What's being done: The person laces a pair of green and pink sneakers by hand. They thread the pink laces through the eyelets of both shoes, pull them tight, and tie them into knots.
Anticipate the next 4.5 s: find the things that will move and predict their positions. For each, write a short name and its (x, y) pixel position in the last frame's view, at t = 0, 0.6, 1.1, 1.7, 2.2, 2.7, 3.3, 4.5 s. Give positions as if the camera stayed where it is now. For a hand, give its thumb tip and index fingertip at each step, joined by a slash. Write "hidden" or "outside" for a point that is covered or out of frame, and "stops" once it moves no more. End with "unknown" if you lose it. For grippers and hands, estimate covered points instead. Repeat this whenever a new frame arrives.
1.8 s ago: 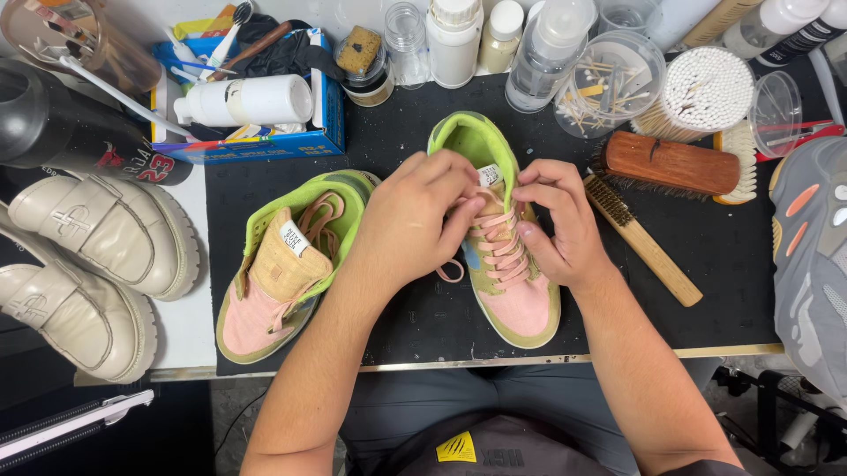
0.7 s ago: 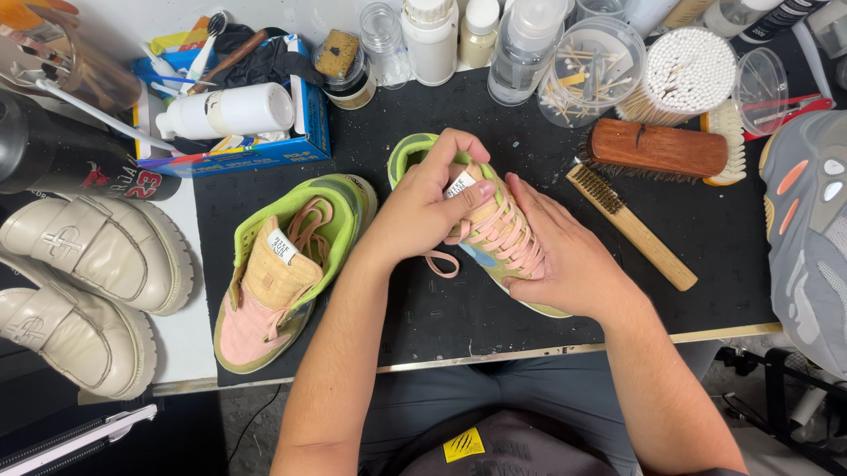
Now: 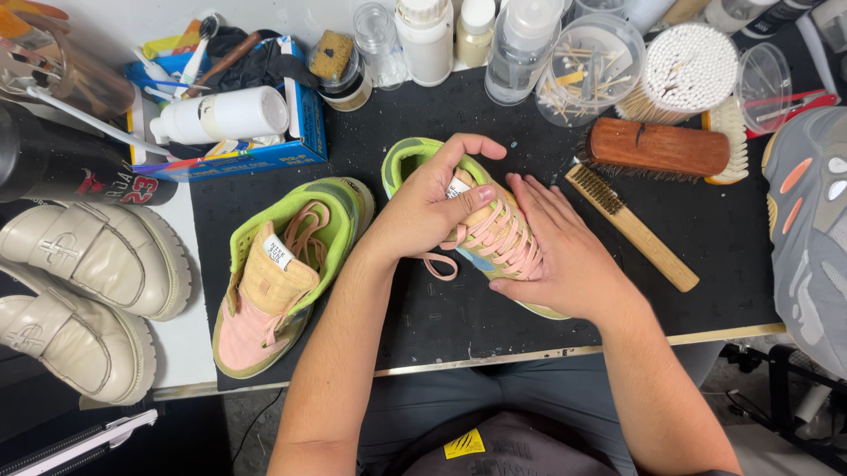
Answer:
green and pink sneaker: (479, 230) (486, 220) (491, 220) (483, 232) (489, 234) (505, 236) (497, 241) (496, 234)
pink shoelace: (498, 235) (501, 234) (497, 231) (475, 228) (468, 202) (496, 239) (488, 231) (489, 221)
left hand: (494, 192)/(498, 155) (456, 195)/(455, 169) (441, 224)/(433, 198) (419, 179)/(413, 168) (443, 140)/(437, 130) (444, 168)/(435, 171) (458, 165)/(471, 152) (461, 133)/(443, 128)
right hand: (493, 289)/(518, 173) (486, 287)/(558, 198) (492, 290)/(554, 201) (503, 262)/(507, 217) (474, 201)/(468, 166) (485, 211)/(482, 198) (494, 215)/(486, 196) (481, 217)/(488, 166)

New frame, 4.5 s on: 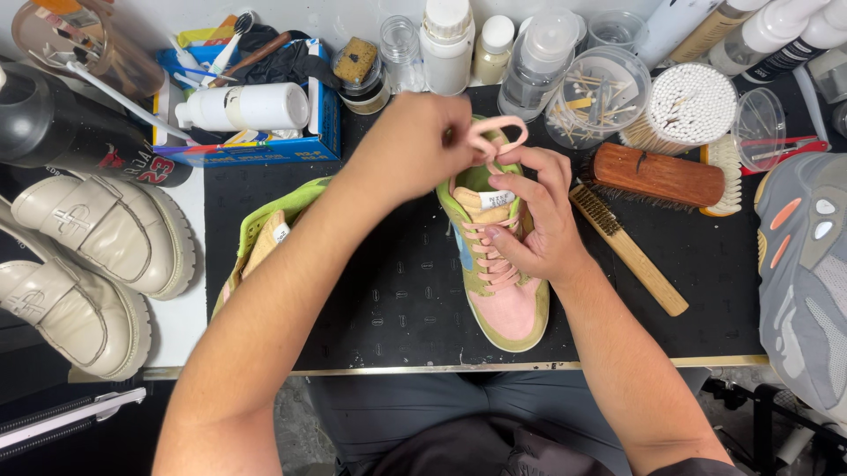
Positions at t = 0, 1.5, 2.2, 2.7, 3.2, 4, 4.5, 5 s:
green and pink sneaker: (498, 243) (491, 234) (504, 249) (410, 267) (289, 284) stops
green and pink sneaker: (266, 241) (266, 241) (292, 275) (240, 276) (89, 325) (382, 215) (402, 225) (461, 232)
pink shoelace: (492, 231) (492, 243) (505, 262) (390, 278) (275, 297) stops
pink shoelace: (320, 220) (320, 220) (326, 229) (233, 246) (282, 217) (370, 165) (396, 166) (500, 253)
left hand: (472, 147)/(456, 141) (498, 173)/(519, 138) (343, 304)/(230, 236) (266, 312)/(159, 276) (180, 424)/(133, 357) (408, 237)/(321, 198) (437, 239)/(356, 196) (442, 273)/(427, 229)
right hand: (485, 227)/(496, 179) (508, 199)/(510, 161) (536, 226)/(533, 168) (438, 255)/(478, 204) (374, 276)/(377, 246) (500, 409)/(470, 396) outside (496, 257)/(513, 239)

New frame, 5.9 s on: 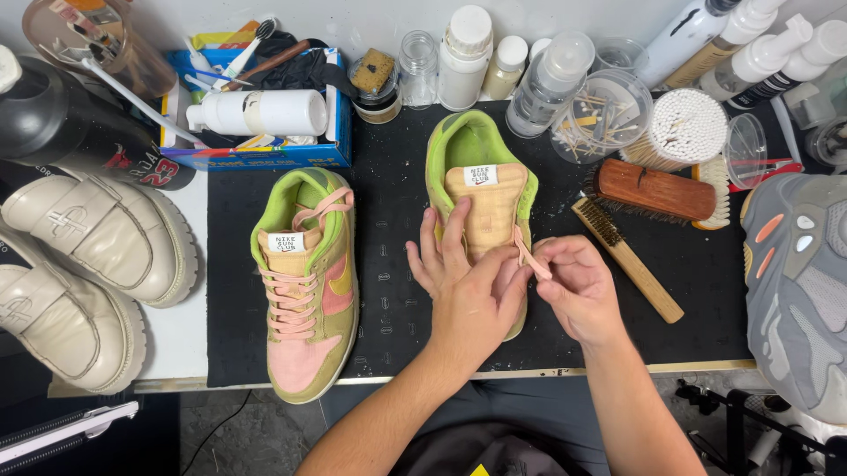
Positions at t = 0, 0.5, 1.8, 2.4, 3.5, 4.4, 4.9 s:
green and pink sneaker: (480, 218) (490, 225) (487, 247) (487, 247) (482, 210) stops
pink shoelace: (528, 255) (523, 257) (467, 297) (511, 287) (533, 245) (491, 267) (490, 264)
left hand: (527, 276)/(517, 254) (546, 296)/(529, 293) (201, 328)/(235, 331) (234, 305)/(240, 258) (487, 227)/(454, 177) (452, 301)/(482, 297) (508, 348)/(508, 364)
right hand: (542, 288)/(551, 255) (524, 255)/(526, 248) (617, 254)/(608, 224) (715, 259)/(724, 206) unknown

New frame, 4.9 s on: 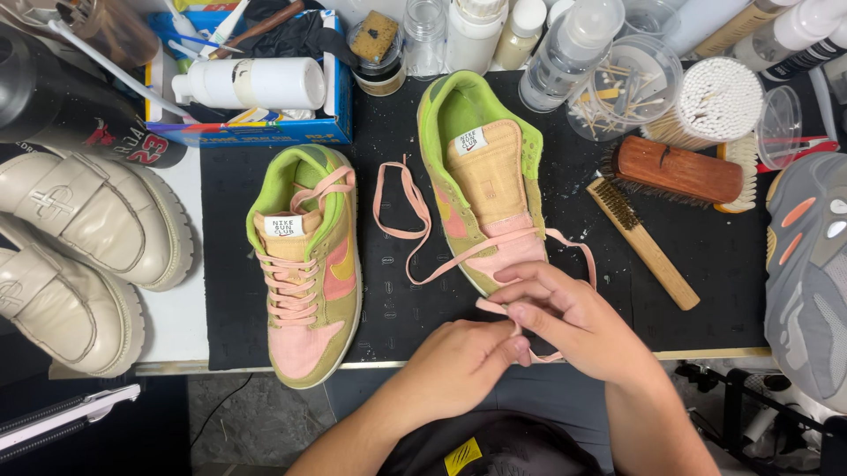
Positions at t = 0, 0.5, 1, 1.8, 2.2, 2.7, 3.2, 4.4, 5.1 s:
pink shoelace: (500, 249) (502, 244) (494, 246) (491, 243) (547, 212) (512, 208) (507, 213) (523, 208) (522, 181)
left hand: (517, 339)/(516, 354) (488, 342)/(511, 315) (473, 272)/(492, 266) (473, 288)/(478, 303) (481, 280)/(487, 264) (486, 257)/(475, 250) (483, 258)/(481, 246) (436, 180)/(430, 176) (492, 161)/(494, 148)
right hand: (516, 315)/(500, 287) (514, 306)/(513, 289) (506, 275)/(510, 263) (517, 240)/(521, 229) (745, 159)/(776, 114) (530, 251)/(529, 234) (505, 255)/(498, 242) (615, 209)/(611, 198) (537, 145)/(547, 135)

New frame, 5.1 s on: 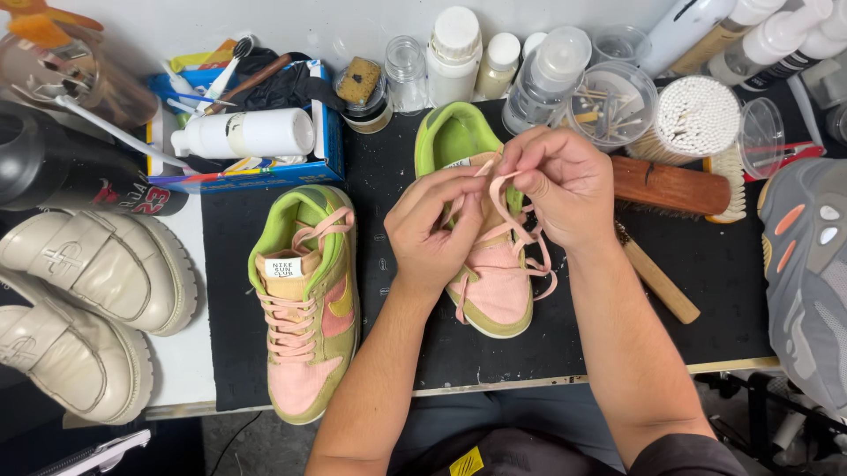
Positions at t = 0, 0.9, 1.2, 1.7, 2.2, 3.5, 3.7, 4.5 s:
pink shoelace: (507, 212) (509, 222) (504, 222) (503, 222) (508, 220) (499, 175) (504, 169) (495, 186)
left hand: (478, 194)/(478, 182) (508, 216)/(477, 207) (495, 210)/(476, 201) (492, 212)/(478, 206) (510, 212)/(494, 198) (491, 151)/(507, 180) (509, 164)/(514, 195) (414, 99)/(446, 132)
right hand: (520, 177)/(529, 167) (519, 191)/(524, 185) (519, 191)/(525, 179) (499, 197)/(499, 181) (516, 191)/(528, 174) (516, 197)/(501, 175) (502, 198)/(506, 166) (507, 197)/(503, 222)

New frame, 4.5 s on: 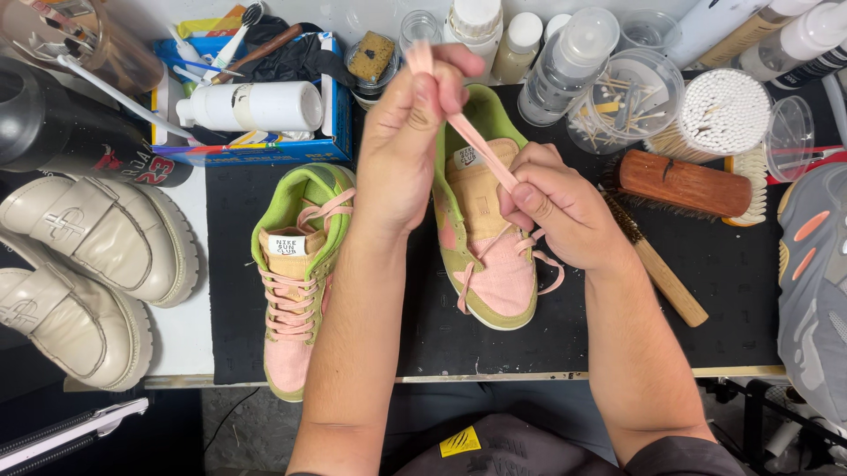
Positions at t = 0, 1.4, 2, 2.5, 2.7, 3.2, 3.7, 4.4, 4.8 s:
pink shoelace: (504, 178) (511, 170) (497, 174) (495, 168) (506, 169) (498, 183) (492, 187) (479, 203) (502, 188)
left hand: (421, 82)/(454, 119) (512, 217)/(519, 203) (505, 161)/(514, 159) (479, 168)/(475, 151) (467, 261)/(446, 267) (487, 323)/(475, 325) (479, 316)/(479, 324) (453, 311)/(472, 324) (444, 250)/(444, 237)
right hand: (516, 190)/(512, 216) (519, 182)/(503, 178) (502, 195)/(485, 196) (501, 186)/(487, 192) (498, 187)/(491, 182) (491, 171)/(489, 165) (485, 155)/(486, 149) (475, 161)/(481, 155) (524, 143)/(511, 148)

